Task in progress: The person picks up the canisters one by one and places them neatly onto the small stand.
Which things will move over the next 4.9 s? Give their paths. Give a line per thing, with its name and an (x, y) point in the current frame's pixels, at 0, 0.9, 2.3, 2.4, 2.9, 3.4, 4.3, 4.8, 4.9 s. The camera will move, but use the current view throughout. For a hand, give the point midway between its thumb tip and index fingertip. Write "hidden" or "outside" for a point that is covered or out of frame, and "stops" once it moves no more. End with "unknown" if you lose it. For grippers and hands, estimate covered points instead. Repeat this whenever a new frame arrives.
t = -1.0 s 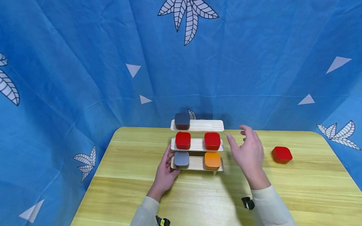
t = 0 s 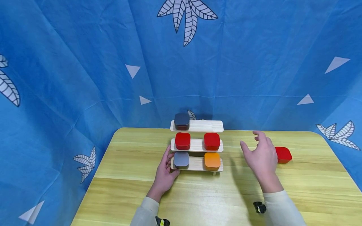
red-lidded square canister: (282, 155) (282, 155) (282, 155) (282, 155) (280, 153) (280, 154) (280, 152) (278, 148) (277, 146)
right hand: (248, 137) (264, 143) (278, 148) (278, 148) (278, 150) (280, 151) (281, 150) (278, 147) (277, 145)

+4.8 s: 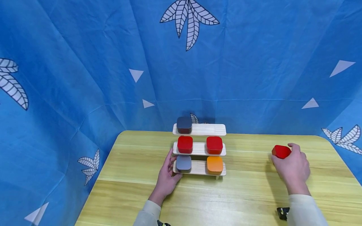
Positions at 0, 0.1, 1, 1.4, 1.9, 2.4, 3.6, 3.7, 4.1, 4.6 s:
red-lidded square canister: (281, 153) (280, 150) (270, 140) (264, 138) (257, 135) (252, 133) (239, 128) (237, 128) (232, 127) (224, 126)
right hand: (282, 151) (281, 149) (270, 138) (265, 135) (257, 133) (254, 130) (240, 124) (239, 124) (233, 123) (224, 123)

